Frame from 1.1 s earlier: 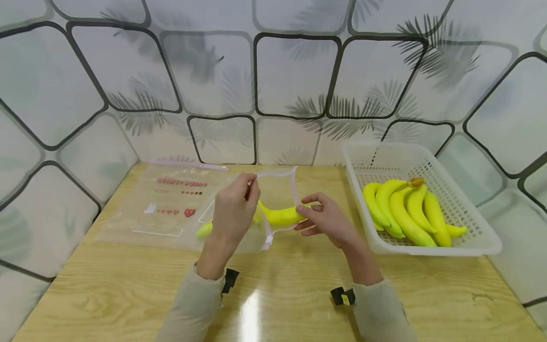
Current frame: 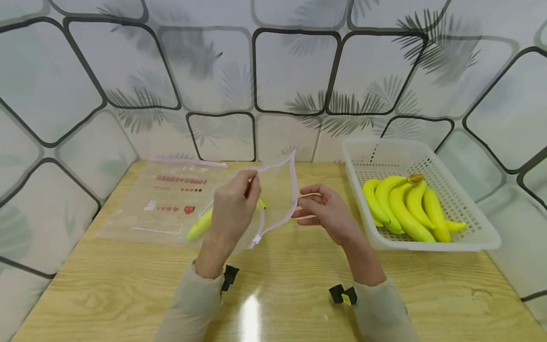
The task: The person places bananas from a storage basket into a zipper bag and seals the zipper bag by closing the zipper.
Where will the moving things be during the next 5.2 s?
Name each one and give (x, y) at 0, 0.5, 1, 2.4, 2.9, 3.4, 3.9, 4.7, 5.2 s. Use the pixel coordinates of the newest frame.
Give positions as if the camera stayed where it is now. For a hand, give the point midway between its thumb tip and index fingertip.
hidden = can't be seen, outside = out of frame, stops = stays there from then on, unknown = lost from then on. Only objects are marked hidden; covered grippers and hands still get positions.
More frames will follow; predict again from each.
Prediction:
yellow banana: (435, 213) (435, 213) (435, 213) (433, 203) (433, 201) (438, 201) (423, 181) (328, 186) (305, 195)
right hand: (299, 198) (299, 200) (317, 197) (432, 213) (428, 210) (438, 207) (425, 178) (333, 195) (308, 201)

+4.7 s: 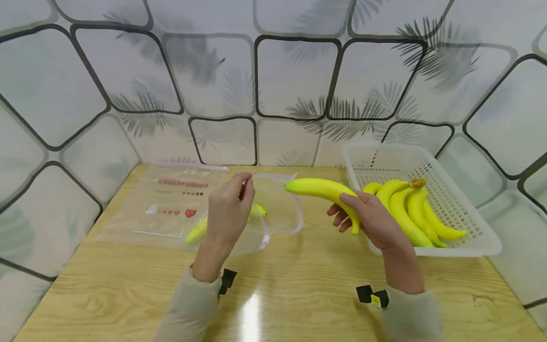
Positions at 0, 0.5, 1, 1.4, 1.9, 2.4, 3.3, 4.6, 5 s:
clear zipper bag with pink seal: (256, 215) (255, 215) (257, 215) (257, 214) (259, 215) (260, 215) (261, 217) (263, 211) (268, 213)
yellow banana with green tip: (204, 226) (205, 225) (207, 225) (207, 225) (209, 225) (211, 225) (211, 224) (212, 230) (216, 231)
yellow banana: (258, 209) (258, 209) (260, 209) hidden hidden hidden hidden (269, 201) (272, 205)
yellow banana: (328, 190) (305, 199) (294, 211) (294, 212) (293, 211) (289, 211) (267, 224) (264, 215) (269, 218)
left hand: (251, 179) (254, 180) (257, 182) (257, 181) (261, 182) (263, 183) (265, 183) stops
right hand: (334, 199) (308, 205) (300, 208) (302, 205) (303, 207) (304, 208) (299, 220) (304, 193) (311, 197)

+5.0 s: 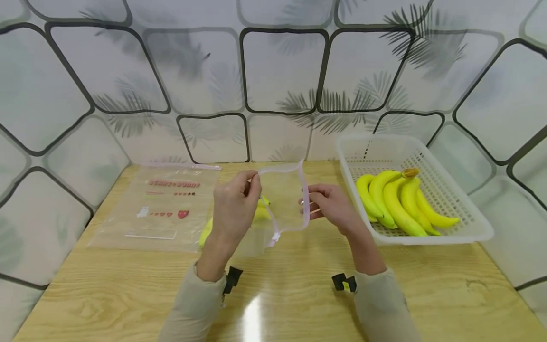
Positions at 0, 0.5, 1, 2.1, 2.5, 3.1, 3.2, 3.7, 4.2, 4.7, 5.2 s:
yellow banana: (409, 199) (409, 199) (409, 199) (406, 193) (409, 194) (419, 178) (420, 170) (364, 167) (307, 196) (302, 195) (296, 196)
right hand: (304, 192) (364, 178) (408, 207) (406, 207) (413, 201) (435, 179) (434, 174) (380, 178) (317, 200) (308, 194) (304, 195)

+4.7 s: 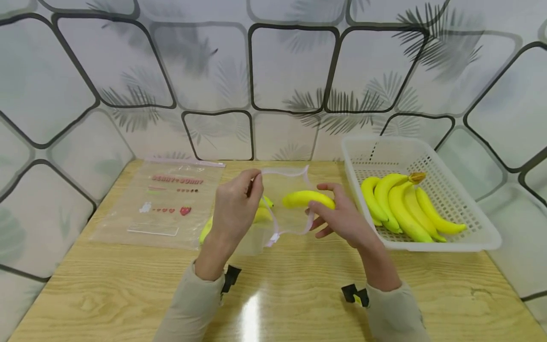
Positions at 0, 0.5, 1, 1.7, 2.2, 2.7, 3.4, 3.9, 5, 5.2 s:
yellow banana: (309, 199) (302, 200) (291, 200) (281, 206) hidden hidden hidden hidden hidden hidden
right hand: (313, 195) (309, 196) (306, 197) (306, 199) (306, 200) (307, 200) (370, 187) (414, 211) (408, 223) (410, 220)

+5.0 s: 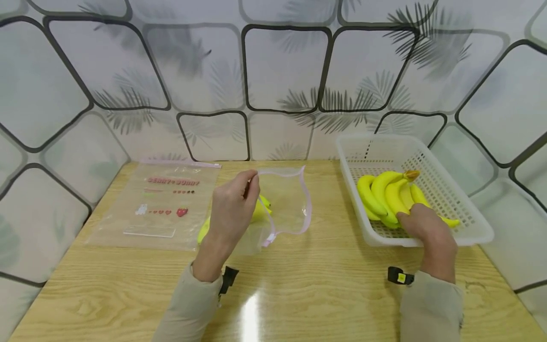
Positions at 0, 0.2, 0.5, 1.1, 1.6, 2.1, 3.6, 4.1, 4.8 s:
bunch of bananas: (390, 195) (389, 192) (399, 182) (401, 166) (365, 166) (337, 205) (292, 215) (289, 212) (284, 215)
left hand: (257, 176) (257, 176) (257, 176) (258, 177) (259, 176) (259, 177) (263, 179) (265, 179) (272, 182)
right hand: (402, 220) (404, 216) (416, 206) (406, 187) (382, 190) (367, 218) (315, 215) (313, 210) (302, 204)

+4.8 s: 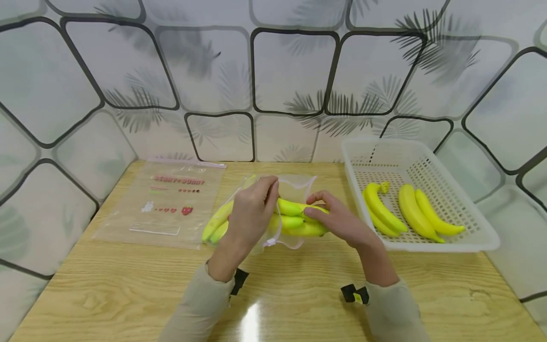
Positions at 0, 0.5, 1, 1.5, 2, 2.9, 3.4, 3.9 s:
clear zipper bag with pink seal: (262, 214) (260, 212) (260, 212) (258, 210) (259, 213) (252, 191) (266, 190) (271, 193)
bunch of bananas: (289, 216) (286, 212) (283, 213) (278, 211) (271, 213) (250, 198) (267, 202) (272, 204)
left hand: (277, 183) (273, 180) (276, 182) (271, 179) (273, 179) (223, 127) (232, 139) (239, 141)
right hand: (306, 206) (307, 208) (302, 209) (299, 207) (295, 214) (298, 165) (301, 151) (310, 150)

